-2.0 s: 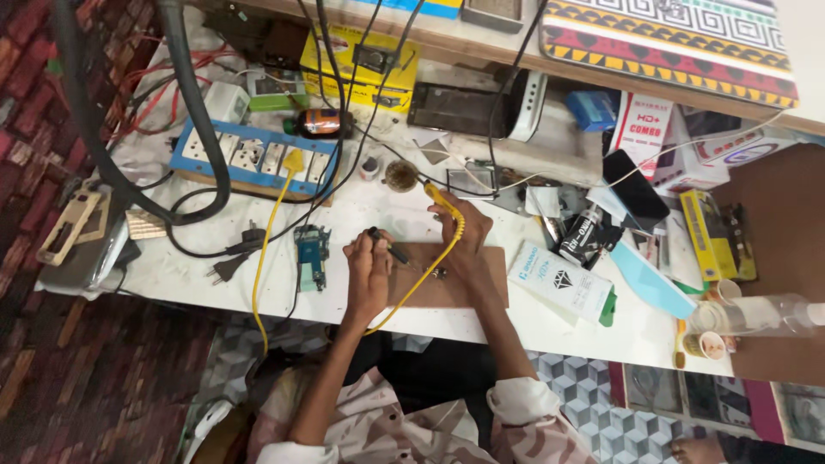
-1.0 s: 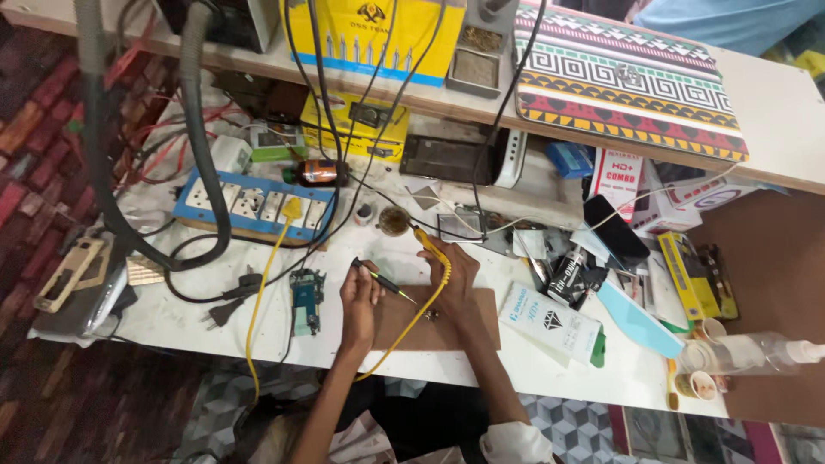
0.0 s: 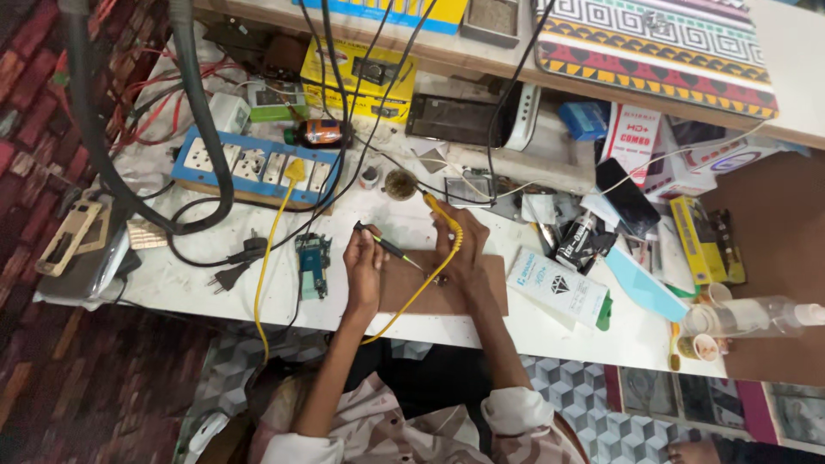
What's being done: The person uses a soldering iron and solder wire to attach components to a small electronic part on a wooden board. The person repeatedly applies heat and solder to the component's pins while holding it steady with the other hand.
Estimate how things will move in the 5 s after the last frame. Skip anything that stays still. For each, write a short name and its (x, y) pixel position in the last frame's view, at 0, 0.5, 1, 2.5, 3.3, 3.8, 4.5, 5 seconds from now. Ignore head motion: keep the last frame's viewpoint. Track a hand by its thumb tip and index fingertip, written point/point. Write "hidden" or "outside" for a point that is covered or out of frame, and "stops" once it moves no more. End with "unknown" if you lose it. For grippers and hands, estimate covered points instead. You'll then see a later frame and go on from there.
yellow soldering iron: (432, 202) (437, 203) (546, 287) (539, 276) (534, 286) (535, 288) (526, 293) (536, 294)
black and green screwdriver: (385, 245) (389, 245) (403, 254) (404, 253) (398, 256) (411, 256) (366, 255) (400, 237)
small circuit board part: (441, 280) (441, 280) (441, 280) (414, 271) (418, 267) (418, 270) (411, 266) (411, 266)
left hand: (366, 230)/(382, 234) (369, 230)/(384, 236) (390, 239)/(404, 244) (396, 244)/(407, 249) (389, 248)/(401, 251) (400, 247)/(411, 248) (353, 249)/(362, 250) (387, 233)/(402, 233)
right hand: (436, 215)/(439, 203) (448, 219)/(449, 212) (590, 315)/(565, 300) (584, 309)/(559, 284) (579, 315)/(550, 294) (580, 323)/(556, 298) (574, 320)/(547, 301) (586, 326)/(559, 304)

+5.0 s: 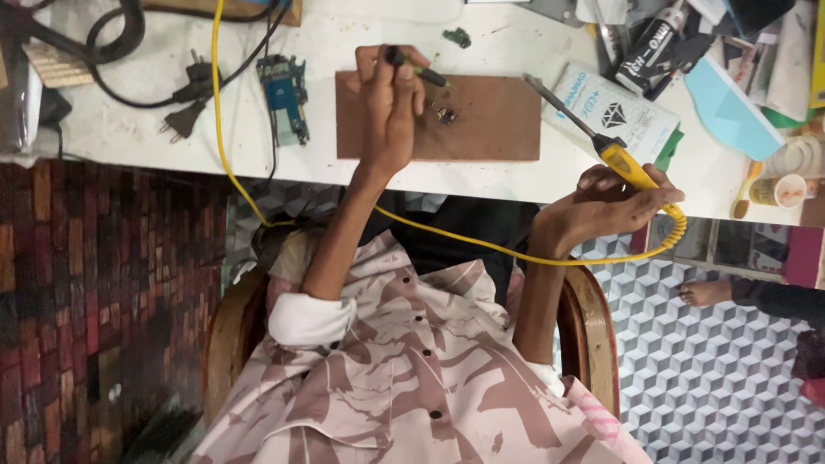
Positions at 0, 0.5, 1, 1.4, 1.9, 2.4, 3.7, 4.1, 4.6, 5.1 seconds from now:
yellow soldering iron: (612, 153) (598, 152) (578, 146) (551, 127) (551, 128) (544, 129) (483, 119) (485, 141) (506, 148) (527, 178)
black and green screwdriver: (423, 72) (425, 95) (404, 95) (397, 97) (406, 95) (411, 95) (413, 100) (417, 105) stops
left hand: (404, 67)/(426, 65) (422, 76)/(435, 80) (385, 87)/(406, 88) (379, 88)/(402, 87) (387, 85)/(411, 78) (396, 86)/(418, 77) (405, 87)/(420, 85) (413, 94)/(417, 82) (406, 106)/(418, 78) (410, 99)/(411, 66)
right hand: (677, 201)/(643, 168) (669, 192)/(634, 164) (665, 164)/(633, 142) (631, 121)/(592, 127) (625, 127)/(591, 126) (623, 122)/(589, 136) (497, 105)/(506, 113) (502, 129)/(509, 148) (542, 144)/(547, 161) (573, 193)/(559, 194)

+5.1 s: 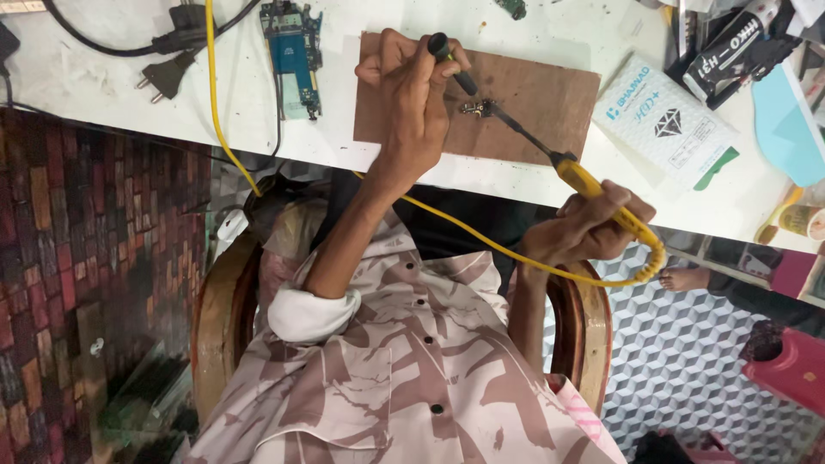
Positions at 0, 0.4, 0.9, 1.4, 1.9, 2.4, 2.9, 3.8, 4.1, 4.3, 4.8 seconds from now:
yellow soldering iron: (571, 171) (602, 188) (601, 150) (597, 154) (592, 157) (565, 148) (552, 147) (531, 120) (532, 114) (532, 118) (547, 120)
left hand: (444, 64)/(455, 23) (440, 62)/(439, 17) (441, 65)/(441, 14) (442, 61)/(457, 25) (435, 72)/(450, 24) (435, 68)/(447, 27) (434, 65)/(451, 23) (429, 64)/(435, 9) (438, 61)/(452, 30) (432, 66)/(444, 19) (433, 71)/(443, 35)
right hand: (627, 197)/(605, 194) (668, 215)/(632, 203) (665, 161)/(640, 150) (656, 169)/(660, 153) (682, 170)/(638, 173) (626, 150)/(597, 167) (590, 160)/(587, 153) (534, 110)/(547, 126) (530, 113)/(546, 116) (541, 116)/(552, 118) (538, 131)/(548, 115)

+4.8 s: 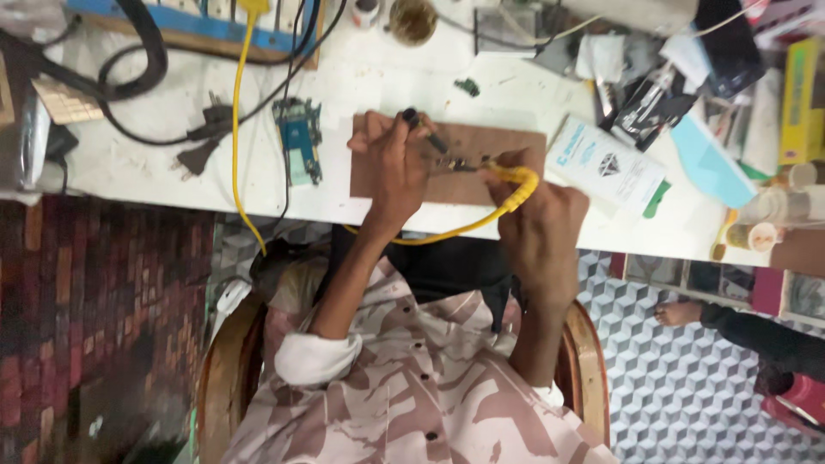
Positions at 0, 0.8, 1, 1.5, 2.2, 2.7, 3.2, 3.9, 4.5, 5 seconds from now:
yellow soldering iron: (498, 170) (506, 175) (499, 174) (513, 178) (510, 171) (518, 167) (508, 166) (510, 167) (494, 158) (495, 171)
black and green screwdriver: (429, 135) (434, 135) (429, 134) (424, 137) (422, 134) (423, 128) (419, 128) (416, 115) (398, 109) (400, 105)
left hand: (411, 141)/(416, 114) (416, 138)/(429, 122) (413, 137)/(425, 129) (410, 133)/(421, 127) (406, 129)/(415, 117) (408, 129)/(411, 114) (404, 123)/(414, 112) (399, 123)/(404, 105) (382, 118)/(385, 114) (381, 96)/(391, 90)
right hand: (492, 179)/(498, 166) (512, 200)/(505, 179) (507, 196)/(498, 173) (509, 177)/(513, 171) (514, 168)/(515, 169) (517, 168)/(524, 162) (511, 160)/(515, 161) (508, 177)/(514, 170) (491, 175)/(497, 167) (490, 180)/(502, 165)

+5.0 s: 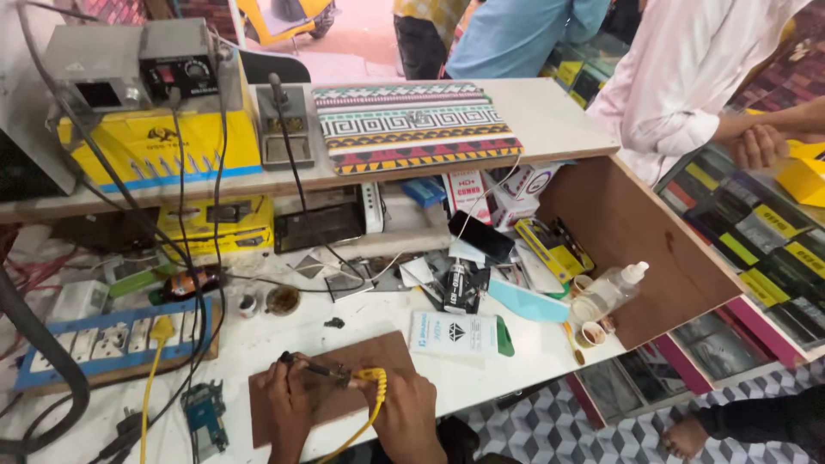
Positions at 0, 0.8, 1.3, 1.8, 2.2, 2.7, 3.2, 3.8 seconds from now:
yellow soldering iron: (362, 374) (362, 376) (354, 388) (368, 377) (386, 375) (392, 361) (374, 331) (387, 320)
black and green screwdriver: (312, 366) (267, 362) (281, 384) (281, 370) (240, 382) (260, 369) (268, 382) (264, 370)
left hand: (295, 365)/(303, 359) (245, 356)/(249, 361) (257, 378)/(278, 378) (263, 368)/(275, 368) (220, 384)/(232, 386) (241, 385)/(258, 389) (250, 375)/(267, 374) (249, 371)/(264, 372)
right hand: (361, 380)/(365, 368) (360, 382)/(352, 373) (349, 392)/(354, 382) (359, 376)/(364, 367) (395, 381)/(392, 377) (403, 382)/(396, 379) (395, 332)/(385, 329) (420, 322)/(406, 321)

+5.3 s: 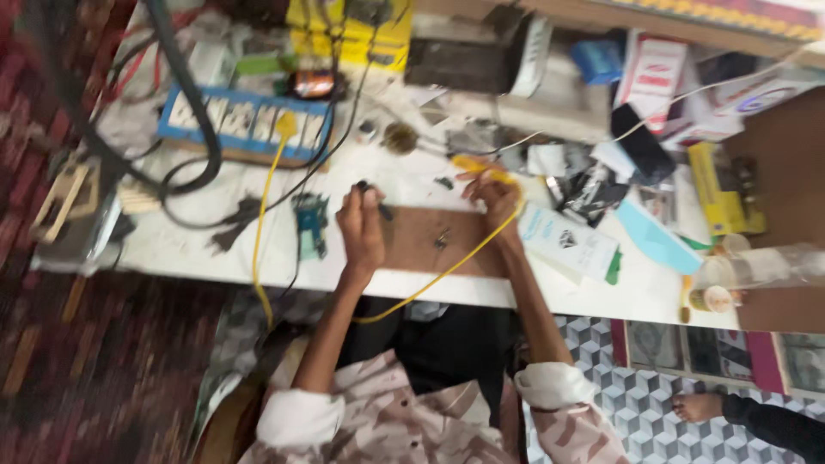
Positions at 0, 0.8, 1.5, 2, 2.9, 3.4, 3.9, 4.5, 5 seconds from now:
yellow soldering iron: (464, 162) (455, 149) (470, 162) (546, 236) (532, 251) stops
black and green screwdriver: (376, 201) (355, 209) (336, 215) (393, 186) (405, 204) (419, 209) (428, 202) (424, 208) (421, 204)
left hand: (367, 200)/(375, 204) (387, 276)/(395, 279) (323, 216)/(328, 210) (383, 178)/(395, 180) (403, 192)/(405, 198) (414, 195)/(423, 197) (427, 192)/(436, 192) (419, 199)/(427, 198) (414, 192)/(425, 190)
right hand: (486, 174)/(468, 166) (467, 161)/(456, 150) (480, 179)/(474, 161) (605, 245)/(575, 239) (588, 259)/(555, 253) (588, 263)/(556, 257) (589, 267)/(557, 261) (590, 262)/(559, 255) (583, 265)/(558, 256)

